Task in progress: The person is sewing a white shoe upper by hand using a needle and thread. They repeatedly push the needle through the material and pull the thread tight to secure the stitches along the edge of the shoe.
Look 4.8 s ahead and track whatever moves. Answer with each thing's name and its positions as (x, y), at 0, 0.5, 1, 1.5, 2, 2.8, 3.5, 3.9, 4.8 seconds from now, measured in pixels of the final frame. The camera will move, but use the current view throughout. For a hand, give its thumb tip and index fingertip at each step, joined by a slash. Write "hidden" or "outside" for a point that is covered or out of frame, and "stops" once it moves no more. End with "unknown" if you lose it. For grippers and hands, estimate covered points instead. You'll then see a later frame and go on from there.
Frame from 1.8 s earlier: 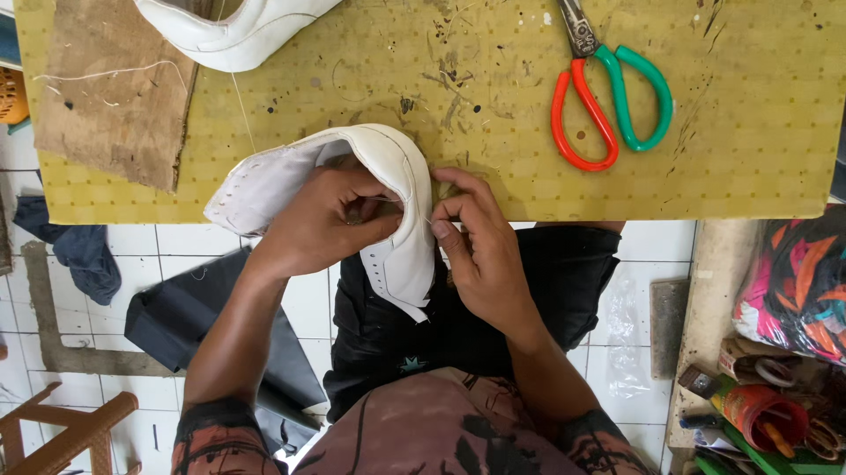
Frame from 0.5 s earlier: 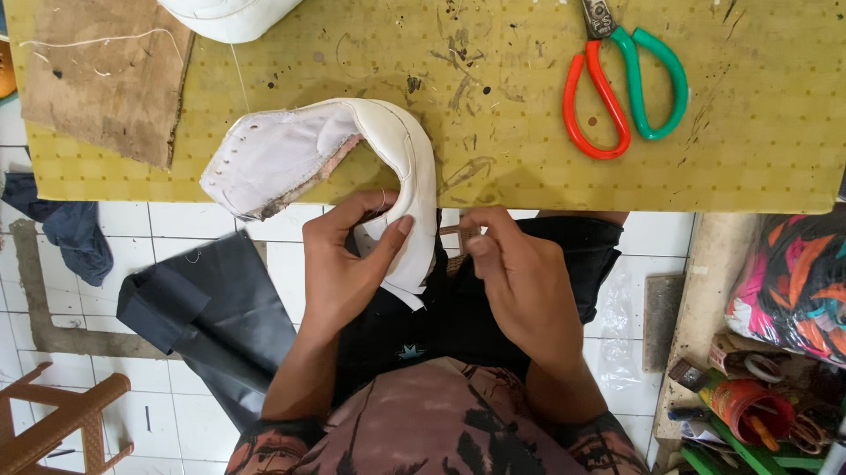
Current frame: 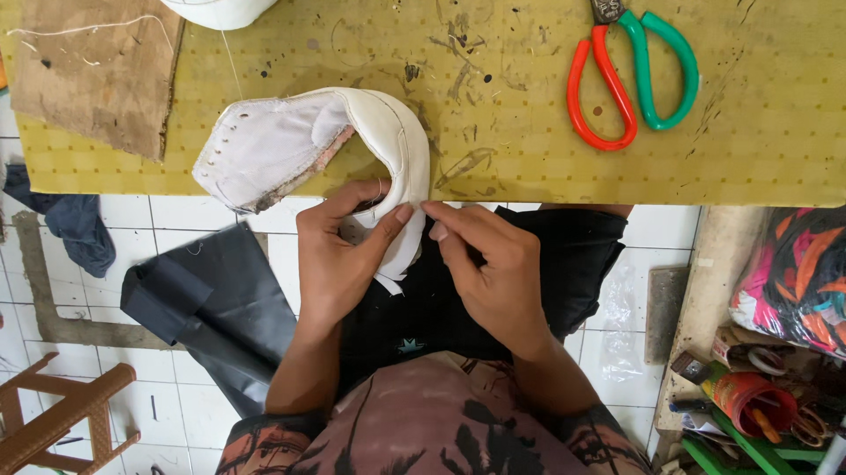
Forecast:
wooden-handled stitching needle: (465, 244) (463, 238) (460, 237) (460, 238) (457, 236) (456, 214) (470, 205) hidden hidden
white sewing thread: (379, 187) (380, 187) (378, 184) (378, 184) (380, 187) (377, 191) (373, 196) (384, 181) (452, 189)
left hand: (405, 205)/(397, 193) (406, 204)/(397, 195) (406, 202)/(397, 193) (409, 206)/(396, 194) (406, 202)/(396, 197) (421, 210)/(405, 183) (384, 215)/(389, 218) (404, 183)/(408, 187) (401, 190)/(404, 198)
right hand: (441, 223)/(422, 203) (434, 212)/(419, 194) (434, 211)/(416, 195) (433, 211)/(415, 195) (437, 210)/(415, 202) (434, 194)/(415, 199) (438, 197)/(426, 196) (441, 199)/(437, 205) (484, 182)/(475, 195)

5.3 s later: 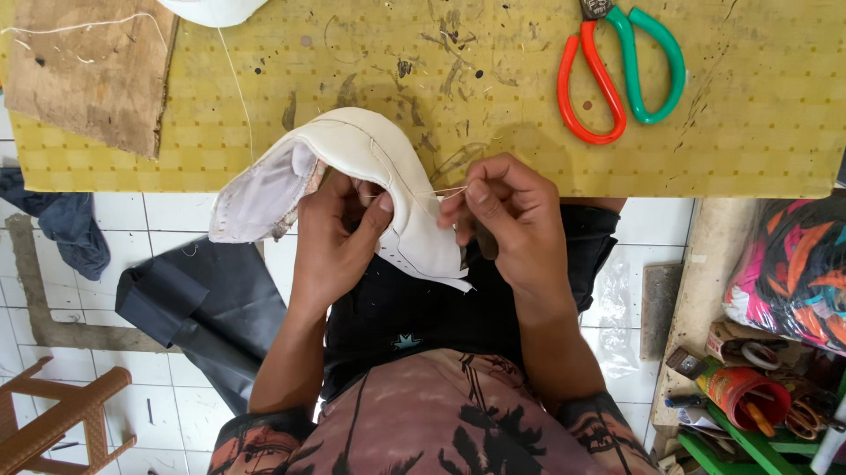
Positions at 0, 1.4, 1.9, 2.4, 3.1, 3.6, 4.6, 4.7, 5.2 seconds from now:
wooden-handled stitching needle: (484, 237) hidden hidden (460, 214) (465, 218) (468, 219) hidden hidden (460, 238)
white sewing thread: (447, 191) (422, 192) (507, 154) (357, 199) (369, 189) (374, 196) (452, 153) stops
left hand: (383, 192)/(372, 210) (409, 204)/(365, 216) (408, 203)/(363, 221) (319, 202)/(335, 230) (395, 198)/(397, 198) (396, 200)/(397, 201) (397, 206)/(400, 197) (395, 205)/(397, 193) (404, 210)/(392, 191)
right hand: (469, 184)/(466, 189) (440, 229)/(416, 198) (663, 146)/(682, 116) (414, 194)/(424, 169) (421, 193)/(420, 187) (425, 195)/(424, 191) (494, 223)/(494, 162) (458, 240)/(440, 208) (430, 210)/(412, 195)

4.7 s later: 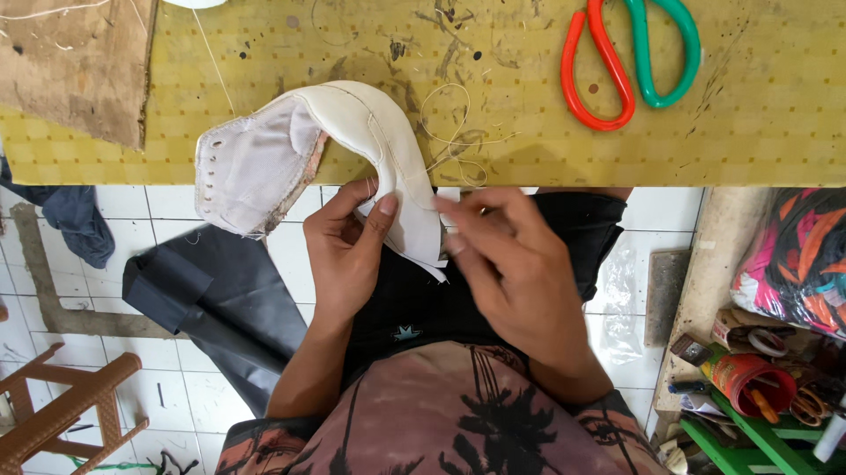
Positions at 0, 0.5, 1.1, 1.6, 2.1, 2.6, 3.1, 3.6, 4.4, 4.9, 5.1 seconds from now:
white shoe upper with lining: (346, 132) (341, 136) (339, 136) (334, 145) (279, 173) (243, 171) (185, 178) (185, 181) (210, 168) (225, 127) (217, 120)
wooden-handled stitching needle: hidden (458, 232) (459, 229) (460, 231) (457, 244) (416, 245) (357, 212) (341, 200) (345, 147) (270, 209) (266, 198)
white sewing thread: (449, 139) (448, 139) (448, 139) (448, 139) (413, 161) (244, 256) (210, 245) (216, 236) (244, 223) (267, 187) (260, 183)
left hand: (391, 198)/(393, 184) (400, 202)/(388, 182) (399, 199)/(384, 182) (399, 203)/(384, 205) (358, 251)/(319, 217) (279, 243)/(272, 241) (229, 232)/(234, 220) (224, 222)/(231, 200) (272, 212)/(256, 179) (300, 179)/(285, 161) (291, 171)/(281, 159)
right hand: (455, 236)/(437, 201) (427, 203)/(408, 187) (428, 200)/(408, 185) (427, 206)/(408, 190) (419, 233)/(442, 221) (373, 242)/(394, 225) (313, 210)/(327, 186) (302, 199)/(306, 175) (300, 147)/(301, 121) (226, 188)/(201, 178) (222, 171)/(190, 169)

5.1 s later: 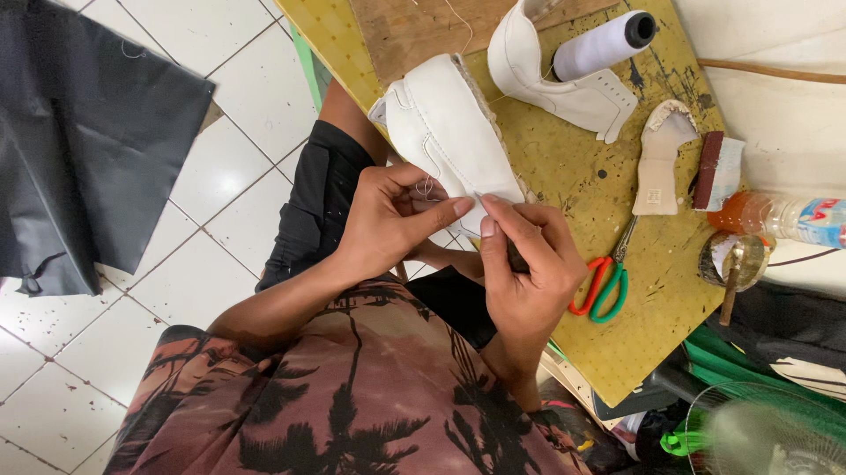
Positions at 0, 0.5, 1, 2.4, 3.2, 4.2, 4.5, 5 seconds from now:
white shoe upper with lining: (447, 139) (452, 138) (454, 141) (467, 150) (476, 183) (481, 162) (495, 164) (488, 174)
wooden-handled stitching needle: (513, 251) (523, 239) (529, 246) (539, 256) (548, 268) (548, 249) (553, 253) (546, 258)
white sewing thread: (424, 187) (431, 184) (435, 187) hidden hidden (454, 212) (456, 207) hidden
left hand: (457, 207)/(452, 191) (462, 201)/(454, 196) (463, 210)/(458, 204) (485, 221)/(478, 216) (501, 235)/(482, 250) (471, 206)/(488, 199) (438, 157)/(437, 181) (484, 226)/(484, 222)
right hand: (493, 210)/(486, 196) (502, 201)/(495, 184) (508, 206)/(503, 190) (520, 223)/(512, 205) (523, 234)/(519, 229) (532, 226)/(525, 226) (535, 233)/(530, 230) (527, 238)/(524, 236)

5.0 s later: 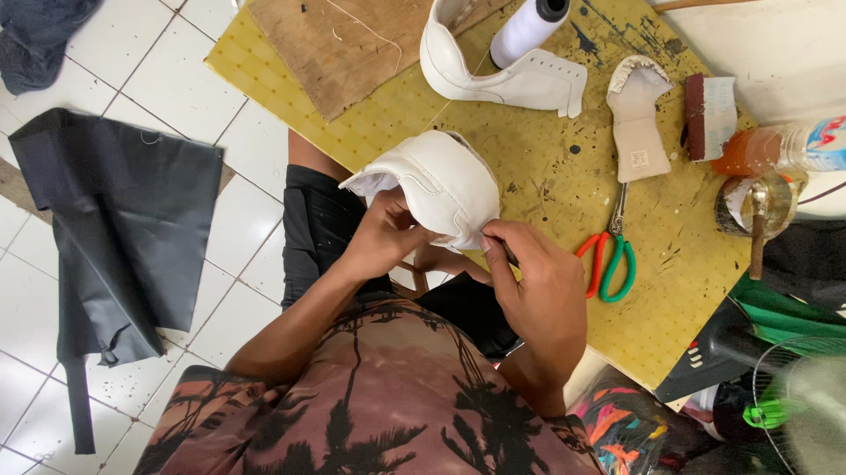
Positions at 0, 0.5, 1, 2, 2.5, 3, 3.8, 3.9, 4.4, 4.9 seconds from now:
white shoe upper with lining: (439, 182) (438, 179) (440, 170) (410, 166) (425, 164) (463, 165) (467, 166) (466, 164) (459, 163) (458, 168)
wooden-handled stitching needle: (510, 253) (507, 249) (510, 248) hidden hidden hidden hidden hidden (548, 255) (520, 253)
white sewing thread: hidden hidden hidden (484, 239) (480, 243) (437, 210) (441, 202) (441, 200) (495, 221) (482, 226)
left hand: (452, 232)/(451, 228) (453, 228)/(455, 229) (449, 222)/(451, 222) (441, 232)/(438, 203) (454, 228)/(419, 225) (464, 217)/(418, 227) (460, 214)/(424, 216) (454, 210)/(419, 215) (442, 198)/(406, 207) (449, 210)/(414, 216)
right hand: (486, 237)/(483, 235) (488, 234)/(483, 233) (485, 223)/(482, 227) (509, 254)/(507, 256) (491, 268)/(487, 246) (496, 233)/(491, 228) (495, 216)/(498, 211) (515, 214)/(519, 209) (515, 229)/(516, 219) (484, 234)/(484, 235)

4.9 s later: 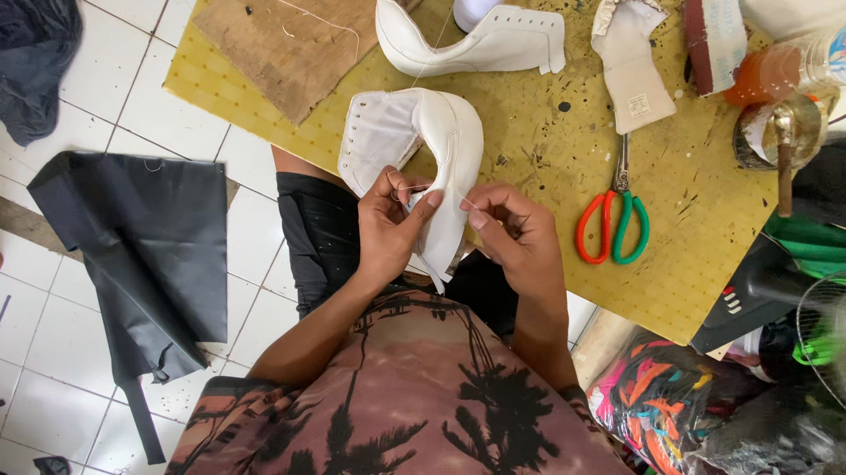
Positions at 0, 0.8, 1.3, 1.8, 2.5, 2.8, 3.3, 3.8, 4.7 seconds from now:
white shoe upper with lining: (436, 148) (443, 148) (445, 149) (446, 147) (443, 146) (441, 145) (428, 170) (434, 177) (448, 208)
white sewing thread: (469, 205) (429, 189) (462, 191) (466, 190) (468, 178) (461, 194) (516, 206) (413, 201) (418, 208)
left hand: (434, 193)/(400, 205) (440, 198)/(411, 209) (445, 197)/(416, 204) (437, 196)/(408, 206) (441, 194)/(409, 204) (437, 189)/(405, 200) (419, 184)/(391, 199) (399, 191)/(398, 216) (443, 227)/(452, 208)
right hand: (470, 214)/(471, 215) (475, 196)/(467, 186) (468, 195)/(468, 193) (479, 195)/(476, 192) (471, 179)/(477, 165) (451, 213)/(454, 210) (578, 232)/(580, 204) (441, 225)/(469, 174) (471, 212)/(477, 176)

